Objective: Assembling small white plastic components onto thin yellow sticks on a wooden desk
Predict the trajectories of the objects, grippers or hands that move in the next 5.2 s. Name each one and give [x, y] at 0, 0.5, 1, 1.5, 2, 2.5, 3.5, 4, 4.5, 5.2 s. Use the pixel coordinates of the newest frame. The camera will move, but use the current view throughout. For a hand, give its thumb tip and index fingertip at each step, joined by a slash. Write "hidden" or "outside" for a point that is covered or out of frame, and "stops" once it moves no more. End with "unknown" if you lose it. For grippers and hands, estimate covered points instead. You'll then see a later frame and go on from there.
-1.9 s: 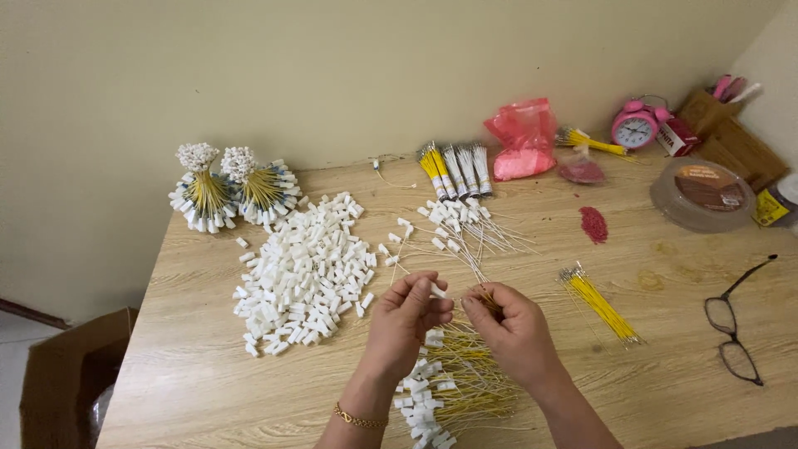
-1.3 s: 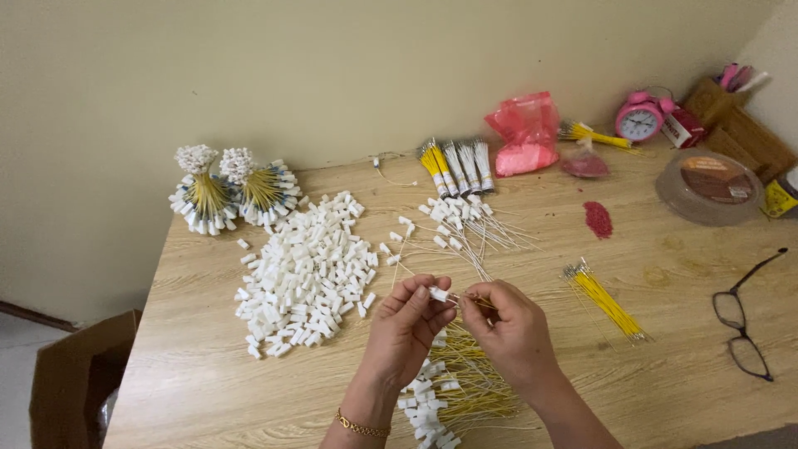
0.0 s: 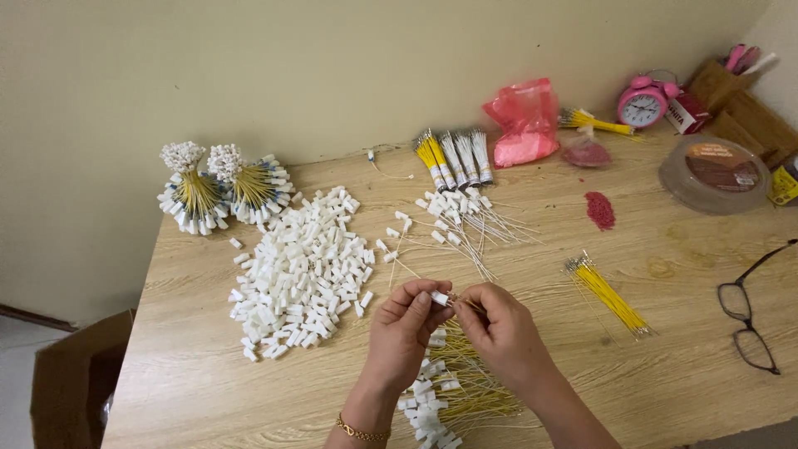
white plastic connector with wire: [407, 224] [407, 224] [407, 224] [407, 224] [409, 211] [446, 280] [444, 305] [435, 300] stops
few thin yellow wires: [473, 306] [459, 299] [458, 309] [456, 306] [464, 280] [464, 279] [486, 301] [478, 307] [473, 309] [465, 302]
left hand: [427, 295]/[435, 287] [419, 293]/[424, 286] [425, 301]/[431, 297] [394, 232]/[396, 225] [408, 216]/[407, 217] [447, 281]/[450, 273] [436, 298]/[441, 285] [425, 293]/[431, 285] [429, 297]/[435, 289] [426, 293]/[428, 287]
right hand: [459, 308]/[461, 307] [447, 305]/[454, 303] [447, 312]/[454, 316] [450, 315]/[448, 319] [458, 286]/[460, 289] [464, 286]/[462, 288] [464, 308]/[460, 306] [462, 309]/[458, 305] [456, 313]/[453, 305] [458, 306]/[458, 307]

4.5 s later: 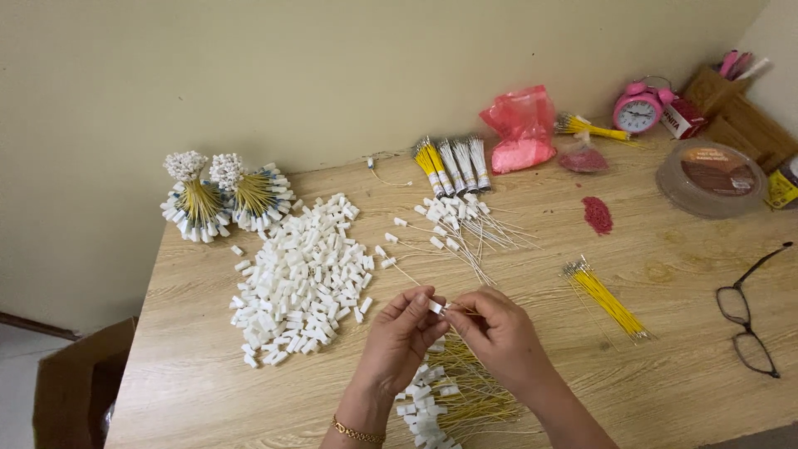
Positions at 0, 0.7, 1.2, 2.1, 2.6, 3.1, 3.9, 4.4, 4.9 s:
white plastic connector with wire: [380, 251] [380, 251] [380, 251] [380, 248] [371, 232] [427, 302] [430, 306] [435, 306] [442, 308]
few thin yellow wires: [469, 312] [461, 306] [460, 304] [465, 303] [468, 285] [464, 303] [465, 310] [465, 308] hidden
left hand: [426, 300]/[432, 292] [423, 297]/[425, 291] [425, 292]/[426, 289] [379, 252]/[385, 247] [372, 236]/[376, 228] [421, 303]/[423, 292] [419, 301]/[425, 289] [425, 304]/[430, 291] [430, 306]/[431, 298]
right hand: [452, 315]/[450, 308] [454, 309]/[455, 310] [453, 303]/[453, 301] [462, 306]/[455, 304] [462, 294]/[457, 289] [457, 309]/[458, 307] [456, 316]/[459, 321] [458, 312]/[457, 315] [454, 308]/[458, 314]

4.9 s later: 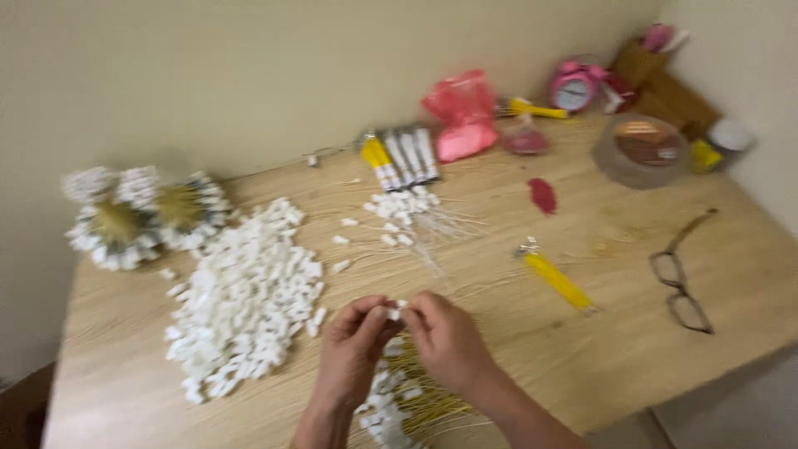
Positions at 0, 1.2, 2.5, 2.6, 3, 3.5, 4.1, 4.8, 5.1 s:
white plastic connector with wire: [340, 266] [338, 259] [397, 311] [397, 311] [383, 308] [387, 311] [393, 310] [401, 302] hidden
few thin yellow wires: hidden [534, 244] [428, 306] [427, 306] [427, 309] [422, 313] [415, 313] [410, 309] [425, 280]
left hand: [381, 312]/[381, 304] [343, 265]/[336, 263] [390, 310]/[393, 312] [391, 310]/[393, 309] [375, 309]/[378, 297] [379, 311]/[380, 302] [386, 310]/[386, 304] [375, 251]/[377, 240] [388, 241]/[392, 237]
right hand: [404, 313]/[409, 318] [539, 239]/[542, 246] [408, 312]/[405, 307] [408, 314]/[405, 311] [408, 311]/[407, 316] [405, 318]/[404, 316] [401, 316]/[404, 317] [405, 314]/[403, 316] [420, 290]/[420, 290]

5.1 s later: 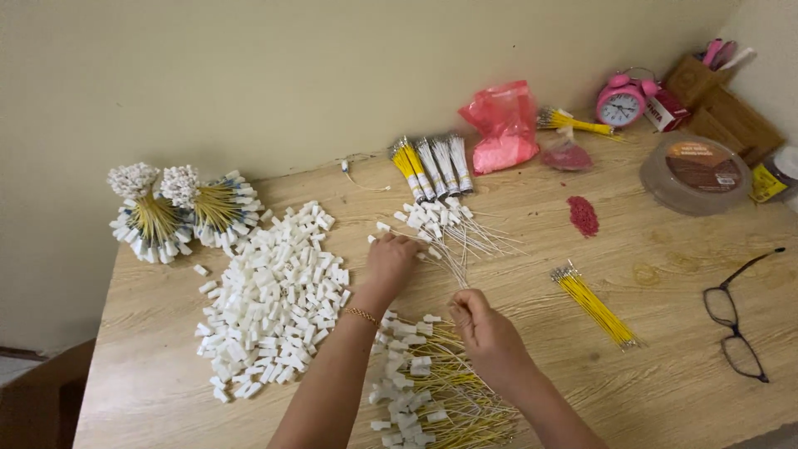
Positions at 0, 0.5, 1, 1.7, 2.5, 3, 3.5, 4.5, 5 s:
white plastic connector with wire: [419, 256] [383, 281] [412, 330] [421, 338] [419, 332] [420, 331] [423, 333] hidden hidden
few thin yellow wires: [459, 302] [452, 310] [448, 337] [457, 343] [448, 338] [440, 336] [441, 336] hidden hidden
left hand: [419, 255]/[423, 250] [389, 286]/[393, 279] [404, 321]/[408, 327] [407, 324]/[417, 327] [413, 321]/[415, 324] [413, 319]/[416, 325] [413, 321]/[415, 326] [416, 335]/[416, 331] [404, 345]/[403, 338]
right hand: [453, 312]/[453, 311] [445, 319]/[440, 312] [443, 342]/[441, 343] [443, 346]/[441, 346] [441, 341]/[445, 342] [438, 338]/[447, 339] [441, 337]/[447, 337] [540, 304]/[551, 297] [569, 297]/[580, 299]

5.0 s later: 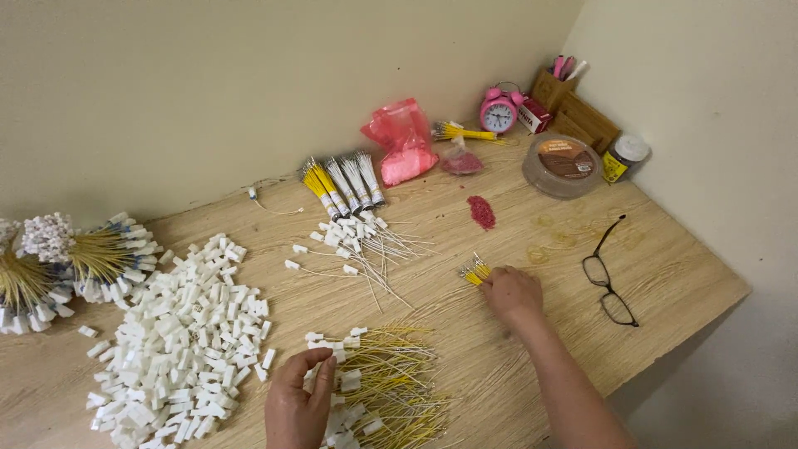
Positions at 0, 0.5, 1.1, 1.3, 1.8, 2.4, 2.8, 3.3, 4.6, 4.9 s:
white plastic connector with wire: [292, 264] [292, 264] [292, 264] [292, 264] [290, 262] [276, 273] [337, 334] [340, 357] [346, 359] [345, 351]
small bunch of yellow wires: [485, 274] [498, 251] [411, 334] [409, 330] [405, 322] [394, 304] [377, 322] [377, 346] [376, 353] [375, 344]
left hand: [331, 362]/[330, 355] [333, 362]/[333, 355] [364, 339]/[365, 307] [372, 334]/[382, 312] [285, 269]/[291, 257] [281, 276]/[283, 266] [334, 340]/[337, 330] [338, 353]/[344, 357] [342, 357]/[349, 352] [333, 353]/[341, 348]
right hand: [481, 286]/[491, 285] [505, 257]/[504, 257] [417, 332]/[423, 344] [385, 361]/[394, 371] [392, 334]/[394, 339] [376, 311]/[383, 321] [359, 334]/[366, 330] [361, 360]/[370, 354] [362, 365]/[367, 359] [361, 357]/[362, 352]

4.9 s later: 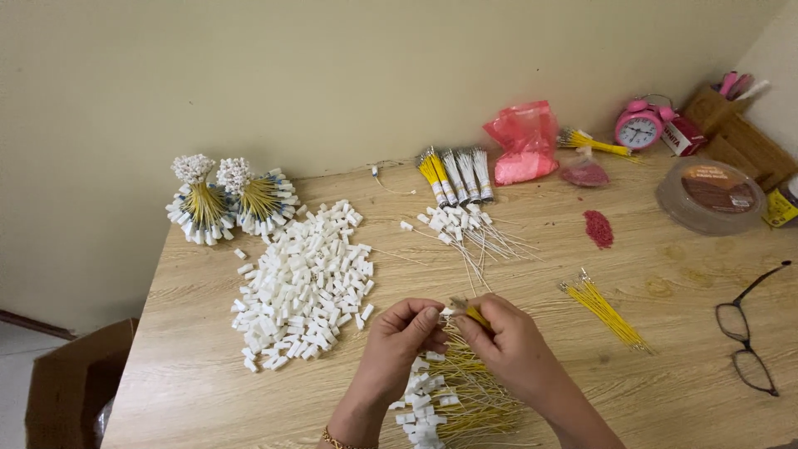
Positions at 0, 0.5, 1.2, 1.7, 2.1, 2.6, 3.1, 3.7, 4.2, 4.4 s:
white plastic connector: hidden hidden hidden [369, 238] [365, 228] [449, 317] [453, 319] [450, 316] [447, 323] [446, 326]
small bunch of yellow wires: [475, 314] [467, 321] [458, 317] [475, 291] [483, 298] [476, 323] [486, 324] [487, 321] [477, 328] [475, 332]
left hand: [435, 312]/[441, 311] [443, 316]/[448, 321] [378, 249]/[371, 241] [375, 243]/[372, 244] [368, 238]/[371, 234] [447, 322]/[450, 323] [452, 324]/[454, 329] [446, 322]/[451, 320] stops
right hand: [461, 322]/[461, 319] [459, 326]/[462, 324] [453, 325]/[466, 334] [467, 296]/[463, 306] [464, 304]/[462, 310] [458, 327]/[457, 332] [465, 327]/[458, 321] [467, 328]/[464, 328] [466, 334]/[468, 330] [465, 337]/[466, 331]

